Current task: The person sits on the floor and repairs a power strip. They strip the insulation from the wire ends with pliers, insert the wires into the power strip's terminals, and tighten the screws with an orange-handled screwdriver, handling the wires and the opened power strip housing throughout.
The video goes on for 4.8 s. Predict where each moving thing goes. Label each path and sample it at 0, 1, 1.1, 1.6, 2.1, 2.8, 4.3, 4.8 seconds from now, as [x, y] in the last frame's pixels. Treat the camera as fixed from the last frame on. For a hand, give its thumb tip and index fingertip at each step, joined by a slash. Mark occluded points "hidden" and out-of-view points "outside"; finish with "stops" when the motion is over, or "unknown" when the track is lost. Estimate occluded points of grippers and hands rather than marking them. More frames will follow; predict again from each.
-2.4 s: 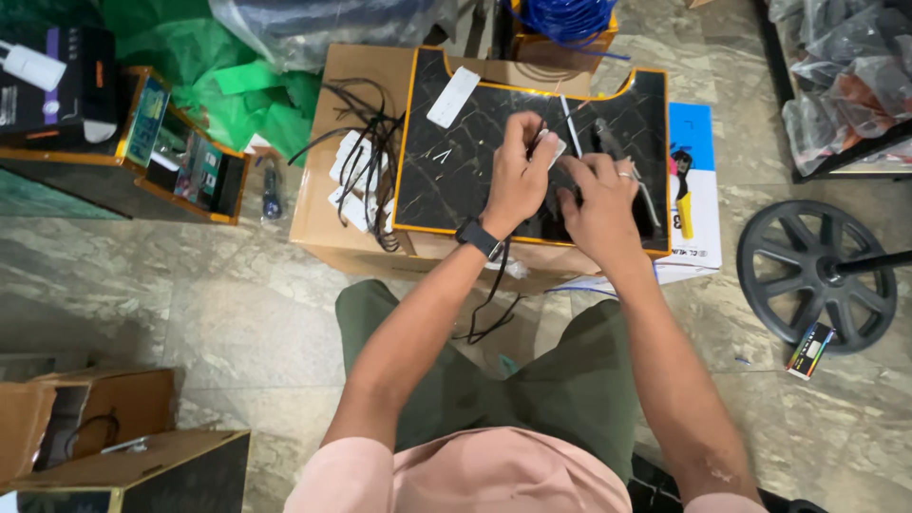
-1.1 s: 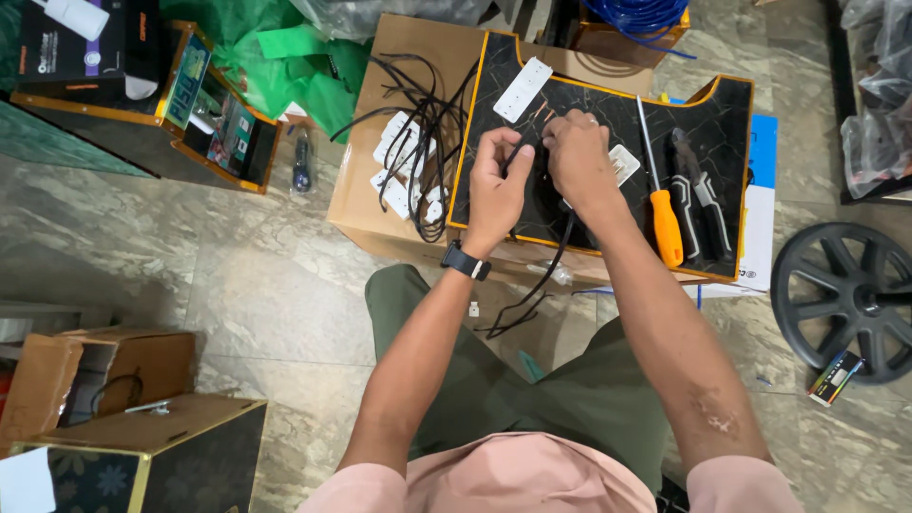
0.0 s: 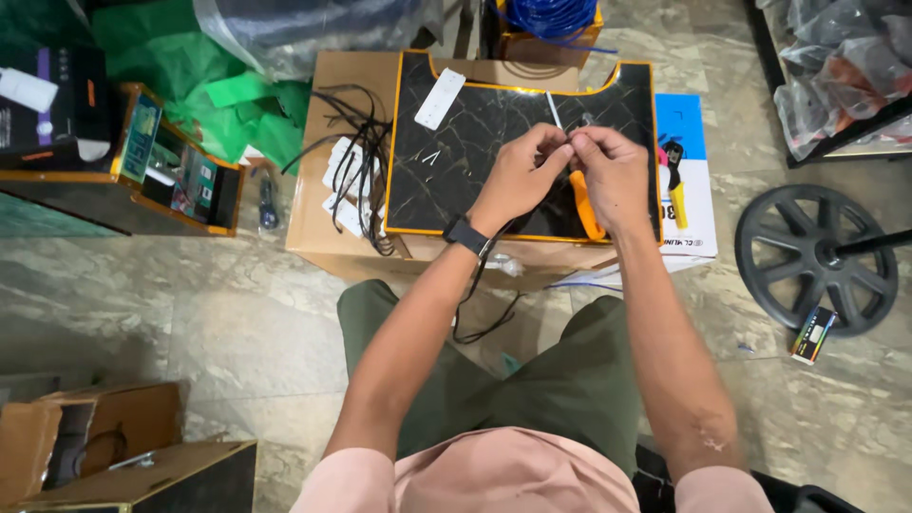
right hand: [578, 140]/[573, 137] [575, 143]/[571, 143] [574, 143]/[570, 143] [574, 146]/[571, 144] [589, 140]/[591, 135] [579, 148]/[577, 139] [575, 148]/[592, 121] [577, 144]/[595, 125]

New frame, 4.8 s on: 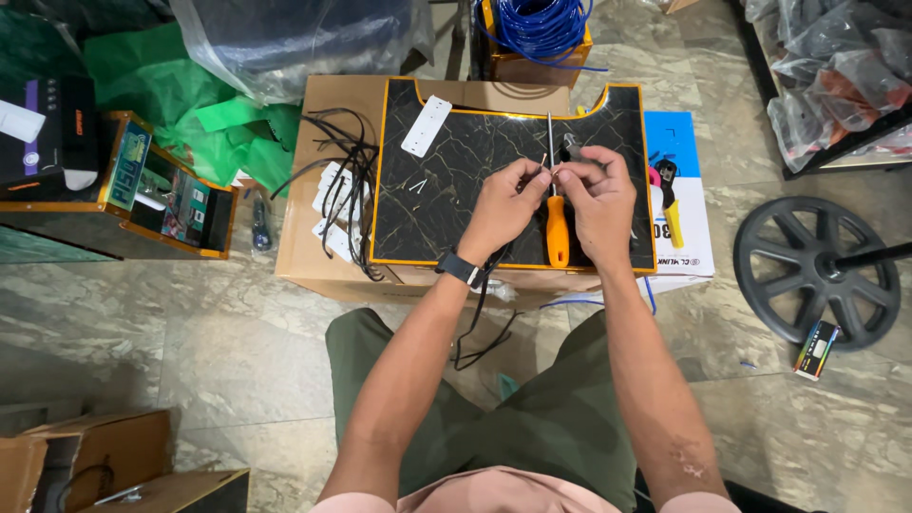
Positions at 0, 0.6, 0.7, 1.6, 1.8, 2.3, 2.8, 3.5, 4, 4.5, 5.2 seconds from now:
open white power strip housing: hidden hidden hidden [516, 204] [516, 204] [516, 204] [516, 204] [516, 204] [476, 223] [485, 230] [485, 230]
short black wire: [527, 181] [527, 184] [527, 183] [494, 248] [501, 260] [502, 261] [502, 261] [484, 150] [407, 191] [396, 193] [403, 192]
left hand: [547, 175]/[547, 178] [550, 179]/[548, 178] [549, 180]/[548, 179] [549, 181]/[547, 191] [548, 187]/[544, 188] [546, 184]/[542, 182] [546, 183]/[544, 180] [491, 146]/[506, 134] [398, 181]/[409, 164] [414, 187]/[402, 152] [426, 191]/[412, 158]
right hand: [564, 173]/[582, 154] [557, 180]/[557, 164] [559, 178]/[560, 172] [571, 197]/[557, 183] [561, 190]/[564, 188] [566, 185]/[571, 189] [558, 191]/[564, 191] [541, 188]/[543, 184] [475, 203]/[471, 198] [451, 205]/[449, 204] [460, 201]/[458, 201]

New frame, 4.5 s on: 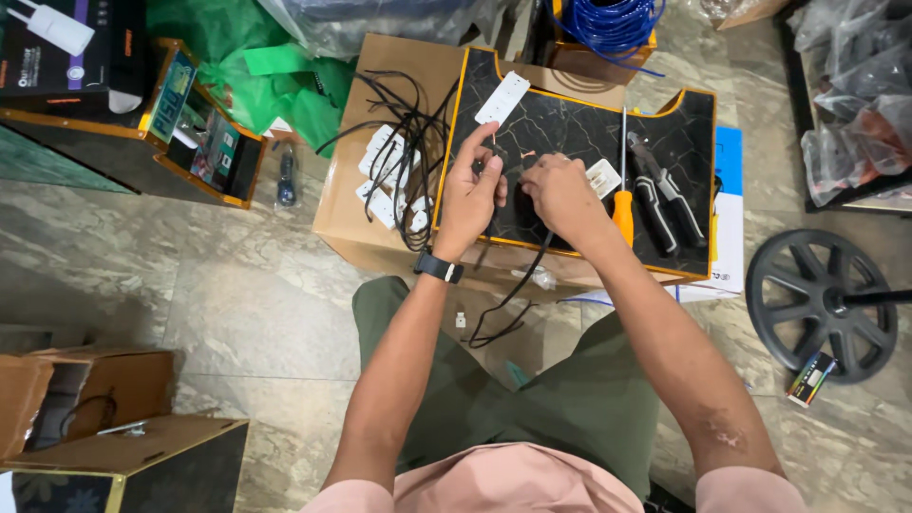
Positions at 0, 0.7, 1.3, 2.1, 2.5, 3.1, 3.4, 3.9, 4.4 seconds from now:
short black wire: [480, 164] [486, 165] [489, 163] [518, 174] [518, 177] [524, 187] stops
left hand: [500, 161]/[494, 124] [509, 167]/[502, 132] [511, 167]/[498, 140] [528, 189]/[533, 160] [530, 191]/[532, 163] [533, 193]/[536, 182] stops
right hand: [528, 185]/[524, 184] [535, 182]/[532, 182] [532, 185]/[528, 186] [544, 156]/[542, 149] [551, 163]/[552, 155] [547, 184]/[548, 172] stops

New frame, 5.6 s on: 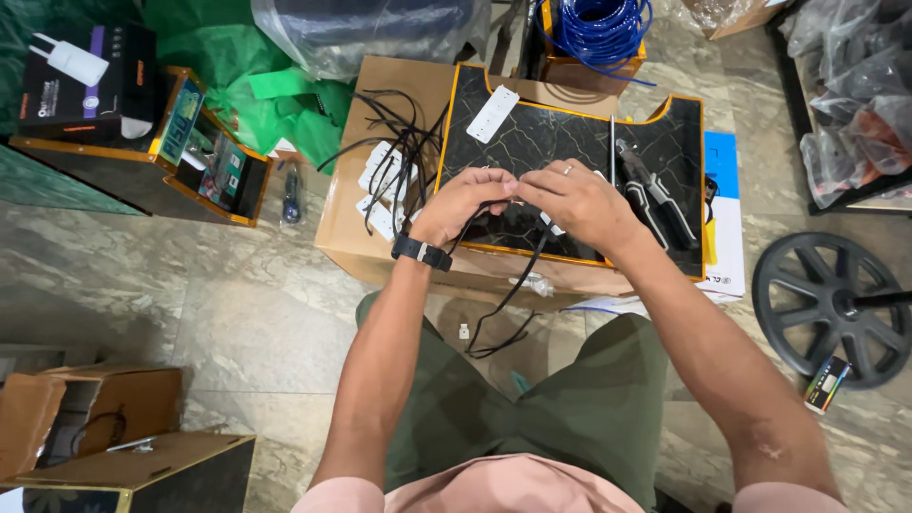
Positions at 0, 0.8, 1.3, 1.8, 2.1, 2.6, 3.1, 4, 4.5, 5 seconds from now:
open white power strip housing: [553, 221] [563, 215] [582, 222] [610, 212] [638, 202] [611, 200] [613, 209] [611, 208] [612, 208] [620, 202]
black and grey pliers: [651, 197] [651, 197] [651, 197] [651, 197] [651, 197] [654, 195] [688, 213] [663, 210] [666, 216] [692, 222]
black power strip cord: [513, 292] [517, 299] [521, 312] [529, 323] [539, 325] [523, 323] [524, 323] [521, 326] [519, 326] [533, 316]
short black wire: [477, 215] [566, 199] [579, 193] [604, 197] [595, 211] [582, 230] [584, 224] [584, 228] [584, 230] [577, 255]
left hand: [513, 186]/[515, 195] [564, 195]/[566, 191] [589, 196]/[585, 192] [610, 197]/[610, 194] [627, 224]/[634, 215] [606, 196]/[614, 193] [609, 186]/[615, 177] [604, 179]/[617, 170] [606, 182]/[618, 174] [612, 188]/[630, 179]
right hand: [542, 203]/[515, 185] [574, 189]/[572, 196] [604, 209]/[608, 201] [635, 207]/[642, 200] [640, 217]/[639, 216] [644, 234]/[675, 211] [664, 218]/[659, 225] [641, 236]/[664, 221] [636, 236]/[663, 231] [661, 236]/[666, 223]

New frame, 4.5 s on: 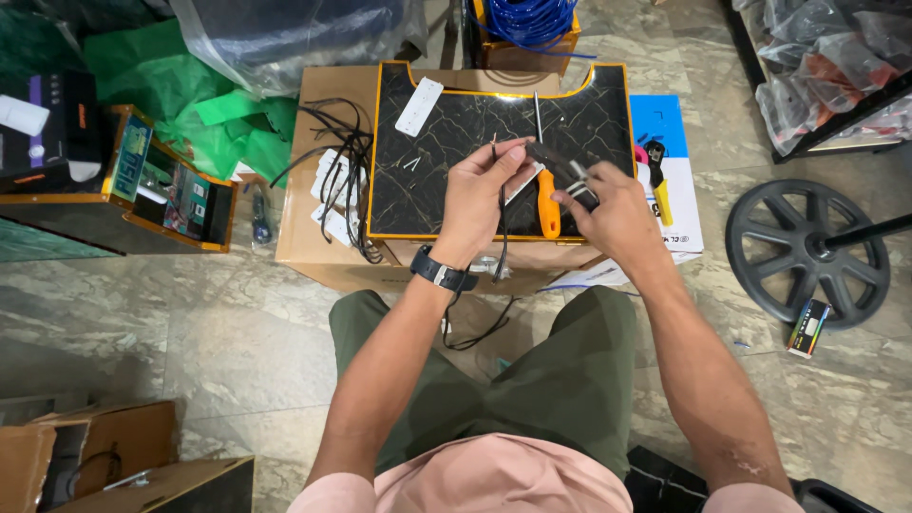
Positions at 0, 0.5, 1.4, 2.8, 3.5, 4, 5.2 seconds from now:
black and grey pliers: [570, 177] [588, 178] [563, 185] [589, 177] stops
short black wire: [502, 202] [494, 226] [483, 237] [481, 204] [473, 242] hidden hidden
left hand: [513, 152]/[525, 143] [514, 156]/[532, 146] [519, 160]/[530, 168] [492, 169]/[496, 155] [510, 195]/[514, 185] [496, 180]/[499, 178] [510, 183]/[507, 181]
right hand: [555, 201]/[581, 192] [575, 197]/[578, 184] [552, 207]/[568, 193] [523, 166]/[520, 158] [523, 169]/[518, 164] [529, 172]/[521, 158] [548, 183]/[517, 169]

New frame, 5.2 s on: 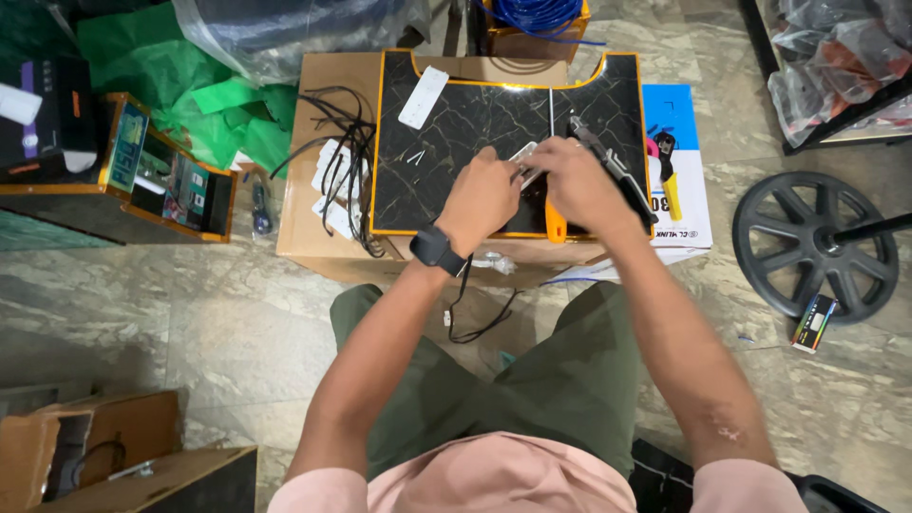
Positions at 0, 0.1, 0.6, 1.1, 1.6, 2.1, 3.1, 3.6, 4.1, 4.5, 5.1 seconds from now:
orange-handled screwdriver: [554, 212] [551, 196] [619, 135] [592, 106] [587, 101] [561, 79] [540, 81] [515, 73] [510, 84] [527, 81] [530, 79]
black power strip cord: [462, 291] [459, 292] [454, 293] [453, 295] [452, 294] [453, 294] [450, 297] [440, 292] stops
left hand: [518, 178]/[514, 175] [514, 182]/[512, 178] [513, 180]/[509, 179] [513, 182]/[513, 176] [515, 181]/[512, 175] [516, 181]/[513, 176] [521, 192]/[510, 175] [505, 192]/[508, 171] stops
right hand: [557, 178]/[525, 164] [568, 172]/[537, 158] [605, 134]/[606, 117] [576, 119]/[588, 104] [575, 114]/[587, 99] [532, 107]/[606, 25] [577, 16]/[612, 13] [584, 31]/[591, 14] [573, 17]/[606, 24] [564, 23]/[607, 18] [582, 9]/[620, 23]

